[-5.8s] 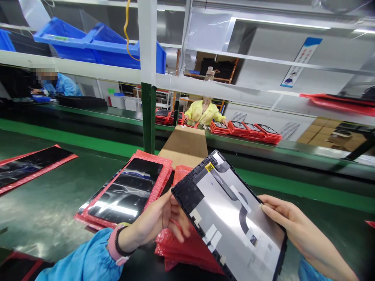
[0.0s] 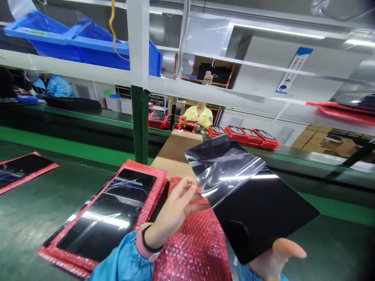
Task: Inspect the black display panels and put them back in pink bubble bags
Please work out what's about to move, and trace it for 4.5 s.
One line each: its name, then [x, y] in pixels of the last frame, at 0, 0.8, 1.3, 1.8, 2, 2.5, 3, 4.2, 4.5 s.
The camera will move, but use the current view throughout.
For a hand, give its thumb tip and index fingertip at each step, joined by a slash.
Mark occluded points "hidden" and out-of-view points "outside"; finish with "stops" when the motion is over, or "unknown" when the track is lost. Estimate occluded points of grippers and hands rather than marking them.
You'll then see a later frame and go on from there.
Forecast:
black display panel: [249, 195] [173, 176] [181, 174] [184, 176] [186, 179] [194, 200] [195, 206] [203, 221] [204, 222]
clear protective film: [226, 172] [184, 173] [175, 162] [176, 162] [179, 163] [182, 173] [182, 178] [196, 218] [195, 217]
left hand: [198, 183]/[196, 191] [150, 210]/[154, 209] [142, 173]/[144, 175] [144, 173]/[146, 174] [147, 171]/[149, 174] [154, 172]/[154, 177] [156, 174]/[153, 179] [167, 189]/[175, 202] [167, 192]/[178, 206]
right hand: [289, 241]/[246, 200] [206, 218]/[230, 183] [220, 227]/[222, 191] [216, 231]/[215, 195] [214, 221]/[209, 196] [235, 224]/[233, 243] [252, 237]/[237, 246] [215, 248]/[217, 205] [221, 246]/[253, 204]

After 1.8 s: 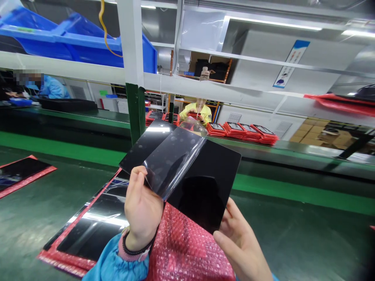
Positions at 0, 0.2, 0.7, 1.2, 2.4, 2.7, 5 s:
black display panel: [183, 173] [185, 176] [193, 197] [195, 203] [203, 218] [205, 219] [239, 228]
clear protective film: [175, 160] [178, 161] [181, 171] [181, 175] [196, 215] [195, 215] [226, 232]
left hand: [142, 172]/[144, 173] [145, 170]/[147, 172] [153, 171]/[153, 175] [154, 173]/[152, 178] [166, 187]/[174, 200] [166, 191]/[177, 204] [194, 245]/[204, 250]
right hand: [216, 227]/[215, 191] [215, 217]/[209, 192] [236, 219]/[234, 238] [253, 232]/[239, 241] [217, 243]/[217, 201] [222, 241]/[253, 199] unknown

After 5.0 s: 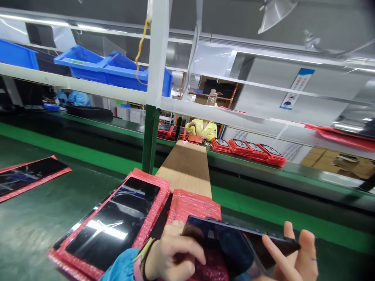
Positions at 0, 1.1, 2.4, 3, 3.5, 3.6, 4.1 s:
black display panel: [237, 248] [243, 249] [225, 254] [218, 251] [221, 256] stops
clear protective film: [226, 251] [237, 260] [262, 261] [269, 263] [275, 265] [277, 266] [263, 274]
left hand: [195, 260]/[204, 267] [205, 275]/[195, 226] [195, 223]/[199, 193] [195, 207]/[194, 184] [197, 204]/[194, 183] [197, 204]/[194, 183] [202, 213]/[192, 184]

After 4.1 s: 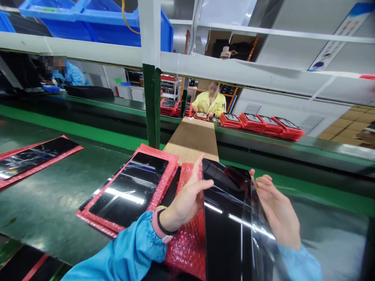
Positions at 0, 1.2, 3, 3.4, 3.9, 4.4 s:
black display panel: [236, 224] [200, 225] [120, 193] [128, 197] [125, 194] [125, 194]
black display panel: hidden hidden [203, 209] [203, 209] [202, 207] [203, 201]
pink bubble bag: [187, 230] [187, 230] [128, 213] [127, 206] stops
clear protective film: [281, 238] [200, 225] [120, 193] [128, 197] [125, 194] [125, 194]
left hand: [215, 183]/[203, 156] [177, 200]/[178, 187] [124, 172]/[124, 174] [149, 180]/[148, 169] [181, 209]/[182, 195] [191, 207]/[190, 194]
right hand: [258, 185]/[268, 179] [217, 184]/[222, 174] [242, 194]/[240, 195] [234, 221]/[233, 215] [234, 223]/[230, 214] [228, 218]/[227, 209]

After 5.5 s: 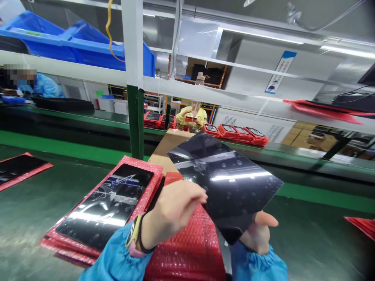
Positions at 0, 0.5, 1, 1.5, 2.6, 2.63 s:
black display panel: [226, 181] [222, 185] [218, 188] [178, 162] [182, 166] [183, 166]
clear protective film: [226, 181] [223, 180] [199, 162] [169, 154] stops
left hand: [197, 196]/[207, 203] [210, 216]/[221, 226] [174, 161]/[173, 165] [141, 173]/[145, 174] [145, 165]/[149, 164] [145, 164]/[148, 163]

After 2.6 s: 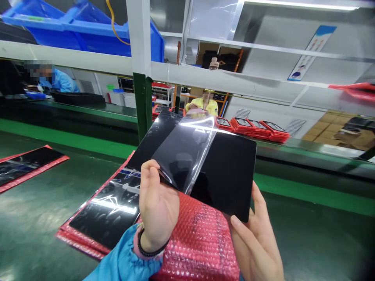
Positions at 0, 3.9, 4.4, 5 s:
black display panel: [196, 165] [214, 204] stops
right hand: [236, 210]/[248, 181] [287, 248]/[278, 227] [285, 250]/[278, 226] [309, 246]/[281, 225]

